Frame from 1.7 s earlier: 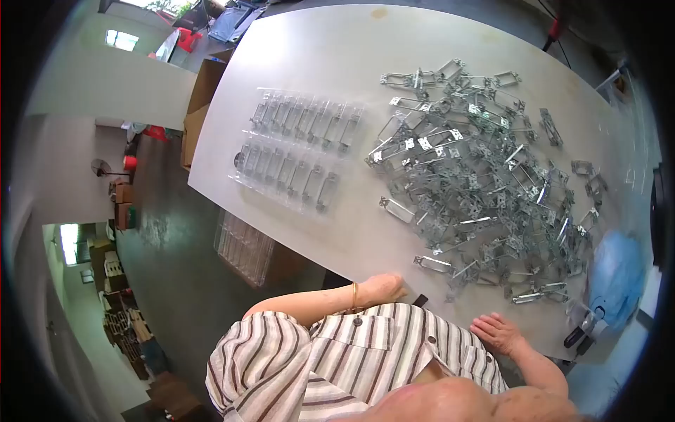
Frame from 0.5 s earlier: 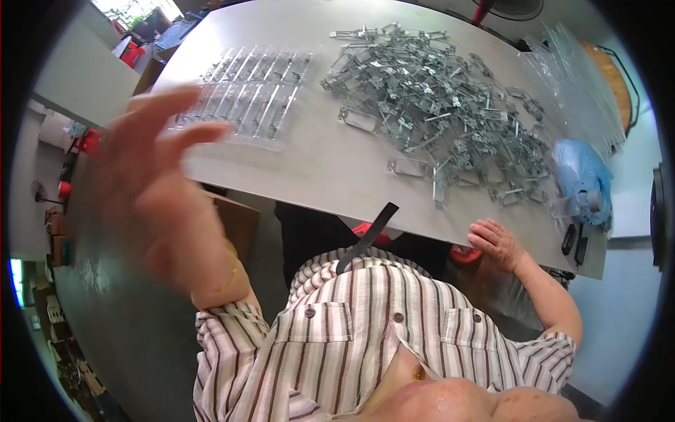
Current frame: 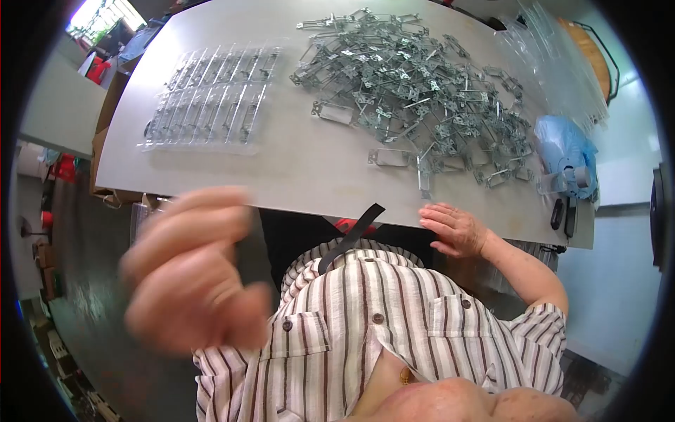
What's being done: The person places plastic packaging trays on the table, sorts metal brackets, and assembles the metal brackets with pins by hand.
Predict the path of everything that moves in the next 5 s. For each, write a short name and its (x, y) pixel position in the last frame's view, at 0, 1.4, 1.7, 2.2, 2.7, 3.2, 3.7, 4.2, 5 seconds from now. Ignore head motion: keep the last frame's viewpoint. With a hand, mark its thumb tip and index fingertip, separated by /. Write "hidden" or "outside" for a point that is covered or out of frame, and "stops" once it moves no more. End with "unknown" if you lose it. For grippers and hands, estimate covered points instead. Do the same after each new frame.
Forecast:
clear plastic packaging tray: (141, 216) (141, 216) (141, 216) (141, 216) (141, 216) (151, 248) (160, 242) (174, 230) hidden
left hand: (267, 316)/(218, 239) (300, 175)/(291, 192) (298, 175)/(289, 193) (298, 176)/(289, 191) (196, 220)/(198, 236) (175, 267)/(170, 266) (183, 257)/(182, 258) (233, 201)/(228, 201) (287, 176)/(282, 173)
right hand: (437, 242)/(424, 222) (328, 240)/(324, 232) (329, 241)/(328, 232) (327, 240)/(305, 225) (321, 237)/(294, 229) (317, 228)/(296, 225) (319, 225)/(306, 218) (343, 225)/(345, 221) (352, 221)/(355, 220)

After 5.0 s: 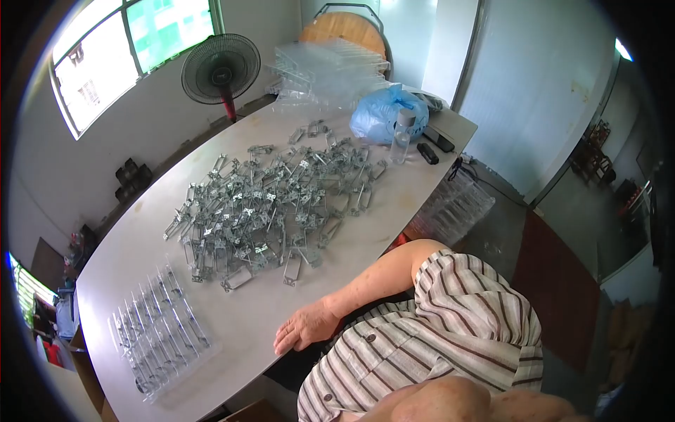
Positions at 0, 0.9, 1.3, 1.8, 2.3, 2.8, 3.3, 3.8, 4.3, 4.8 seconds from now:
clear plastic packaging tray: hidden hidden hidden hidden hidden hidden outside outside outside (134, 377)
left hand: (250, 354)/(246, 355) (256, 336)/(251, 337) (264, 318)/(259, 317) (266, 316)/(260, 315) (265, 317)/(260, 316) (258, 326)/(254, 326) (241, 382)/(238, 384) outside outside (163, 379)/(164, 381)
right hand: (305, 347)/(306, 344) (306, 347)/(306, 344) (306, 347)/(305, 346) (308, 347)/(306, 347) (307, 347)/(305, 347) (308, 347)/(307, 346) (309, 345)/(308, 344) (304, 351)/(297, 355) stops

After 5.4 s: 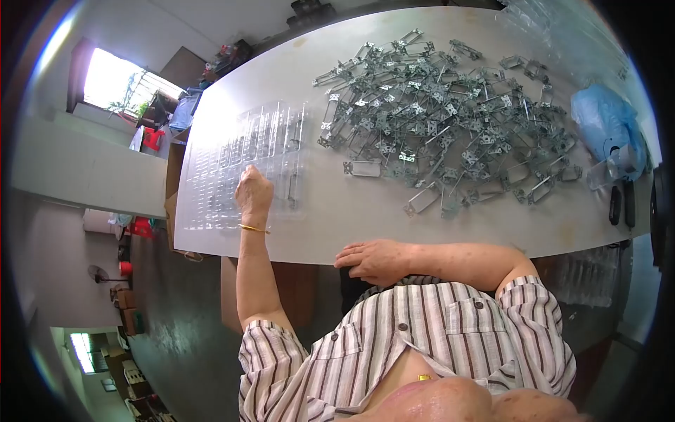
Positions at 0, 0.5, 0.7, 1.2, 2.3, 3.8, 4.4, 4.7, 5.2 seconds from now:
clear plastic packaging tray: (241, 171) (253, 166) stops
left hand: (257, 175)/(255, 176) (271, 170)/(268, 171) (272, 168)/(270, 169) (275, 165)/(272, 166) (278, 163)/(272, 169) (196, 214)/(202, 212) (186, 221)/(187, 222) (209, 209)/(205, 203) (374, 227)/(379, 226)
right hand: (365, 278)/(356, 277) (366, 278)/(359, 276) (365, 277)/(360, 276) (365, 278)/(360, 277) (363, 278)/(360, 276) (353, 273)/(351, 273) (360, 275)/(356, 274) (361, 277)/(360, 274) (432, 288)/(418, 274)

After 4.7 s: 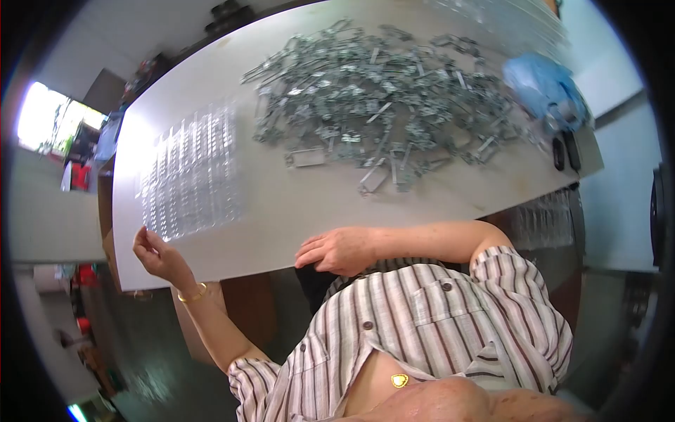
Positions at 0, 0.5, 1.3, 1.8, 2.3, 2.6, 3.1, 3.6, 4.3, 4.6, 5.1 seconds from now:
left hand: (149, 234)/(144, 228) (334, 214)/(340, 212) (393, 217)/(399, 214) (395, 218)/(400, 216) (396, 219)/(399, 217) (395, 220)/(397, 217) stops
right hand: (329, 272)/(327, 269) (418, 259)/(404, 247) (595, 310)/(620, 335) (583, 343)/(604, 371) (575, 370)/(590, 380) (538, 348)/(540, 345) (482, 337)/(495, 313) (458, 262)/(470, 249) (441, 183)/(452, 184) (418, 141)/(428, 143) (345, 114)/(348, 112)

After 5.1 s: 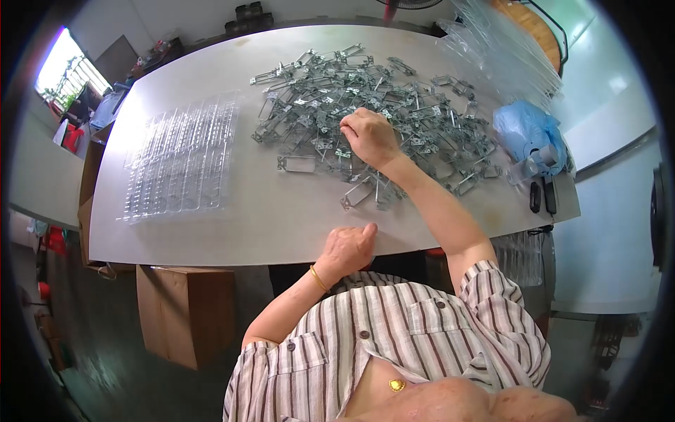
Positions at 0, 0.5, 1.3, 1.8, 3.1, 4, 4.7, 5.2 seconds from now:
metal bracket: hidden (346, 121) (391, 113) (384, 200) (376, 219) (371, 223) stops
left hand: (369, 239)/(371, 232) (370, 239)/(371, 233) (368, 238)/(371, 232) (381, 234)/(370, 204) (380, 240)/(378, 218) stops
right hand: (343, 129)/(346, 128) (342, 129)/(345, 129) (399, 121)/(395, 121) (393, 213)/(391, 209) (380, 232)/(380, 225) (478, 179)/(479, 179) (514, 141)/(510, 139) (507, 143)/(506, 141)

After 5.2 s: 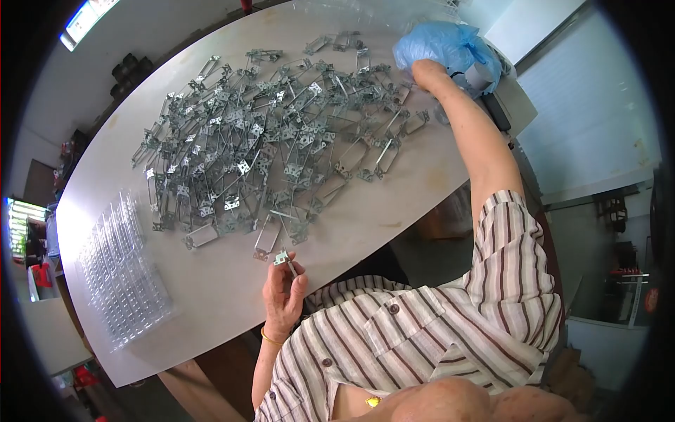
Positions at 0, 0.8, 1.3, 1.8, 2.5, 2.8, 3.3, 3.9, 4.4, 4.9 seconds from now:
metal bracket: (287, 266) (285, 265) (286, 263) (290, 262) (290, 261) (289, 261) (288, 259) (288, 257) (280, 258) (230, 296)
left hand: (303, 276)/(292, 256) (302, 274)/(293, 254) (302, 274)/(293, 254) (304, 275)/(293, 255) (302, 274)/(292, 255) (302, 275)/(292, 255) (301, 272)/(291, 253) (299, 270)/(291, 253) (287, 270)/(284, 249) (218, 302)/(243, 291)
right hand: (422, 78)/(420, 75) (415, 86)/(411, 84) (359, 190)/(359, 187) (335, 195)/(334, 196) (336, 188)/(333, 184) (338, 190)/(336, 184) (338, 188)/(335, 180) (313, 178)/(312, 175) (302, 222)/(290, 212) (276, 281)/(275, 275)

